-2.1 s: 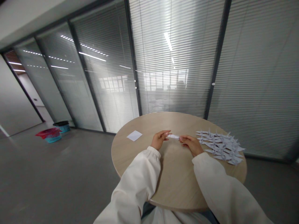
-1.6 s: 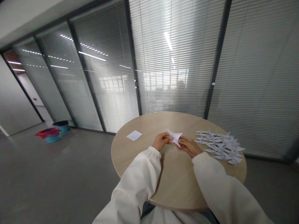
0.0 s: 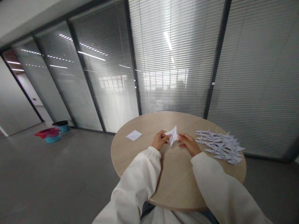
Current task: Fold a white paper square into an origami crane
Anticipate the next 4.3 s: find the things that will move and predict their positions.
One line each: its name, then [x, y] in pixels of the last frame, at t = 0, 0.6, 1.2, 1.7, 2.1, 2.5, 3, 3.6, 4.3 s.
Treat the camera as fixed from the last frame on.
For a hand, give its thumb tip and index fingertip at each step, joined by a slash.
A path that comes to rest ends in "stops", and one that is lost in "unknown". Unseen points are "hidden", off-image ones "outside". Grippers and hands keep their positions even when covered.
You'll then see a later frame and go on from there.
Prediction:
left hand: [172, 136]/[169, 135] [173, 138]/[169, 129] [171, 136]/[167, 129] [169, 133]/[168, 129] [172, 138]/[173, 132] [171, 137]/[173, 134] [171, 136]/[172, 136] [173, 138]/[174, 138] [171, 136]/[168, 130]

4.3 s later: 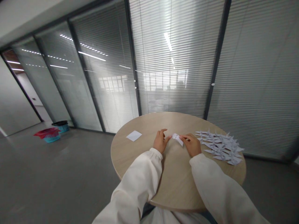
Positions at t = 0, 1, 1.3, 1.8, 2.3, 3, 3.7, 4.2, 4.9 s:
left hand: [171, 137]/[168, 131] [171, 137]/[171, 131] [171, 137]/[169, 130] [174, 142]/[171, 130] [174, 141]/[173, 132] [173, 138]/[173, 135] stops

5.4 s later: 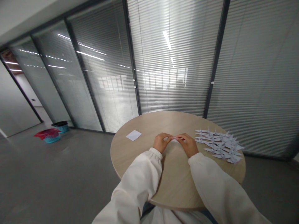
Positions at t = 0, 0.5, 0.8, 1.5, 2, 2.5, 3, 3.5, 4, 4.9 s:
left hand: [174, 138]/[174, 137] [173, 138]/[173, 139] [172, 136]/[174, 138] [176, 142]/[175, 140] [173, 138]/[173, 139] [172, 137]/[173, 139] [176, 142]/[174, 133] [174, 140]/[173, 134] [173, 138]/[174, 133] [171, 138]/[172, 131]

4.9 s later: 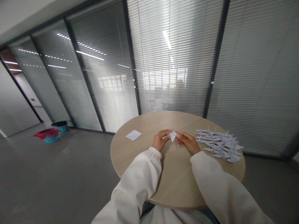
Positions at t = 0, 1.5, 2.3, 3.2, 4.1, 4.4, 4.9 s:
left hand: [171, 138]/[172, 131] [171, 135]/[168, 127] [171, 136]/[172, 134] [173, 136]/[174, 135] [175, 139]/[175, 137] [175, 143]/[175, 136] [176, 142]/[175, 141]

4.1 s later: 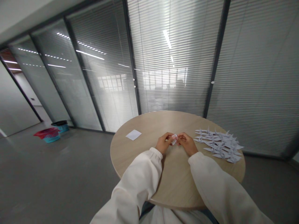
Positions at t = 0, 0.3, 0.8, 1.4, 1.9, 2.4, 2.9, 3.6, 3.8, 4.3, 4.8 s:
right hand: [177, 138]/[177, 138] [177, 138]/[178, 135] [177, 138]/[177, 137] [179, 136]/[178, 136] [178, 137]/[177, 137] [177, 138]/[176, 139] [177, 139]/[176, 140] [176, 140]/[176, 141] [176, 141]/[176, 142] [174, 143]/[176, 147] [174, 142]/[174, 145]

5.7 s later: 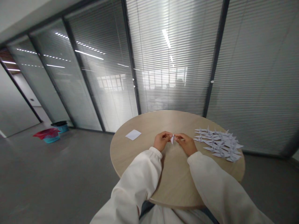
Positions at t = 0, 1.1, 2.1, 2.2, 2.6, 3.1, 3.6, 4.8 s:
left hand: [173, 136]/[173, 136] [170, 136]/[172, 137] [171, 136]/[172, 137] [171, 136]/[172, 137] [172, 138]/[173, 138] [173, 137]/[174, 139] [175, 143]/[173, 138] [179, 145]/[178, 149]

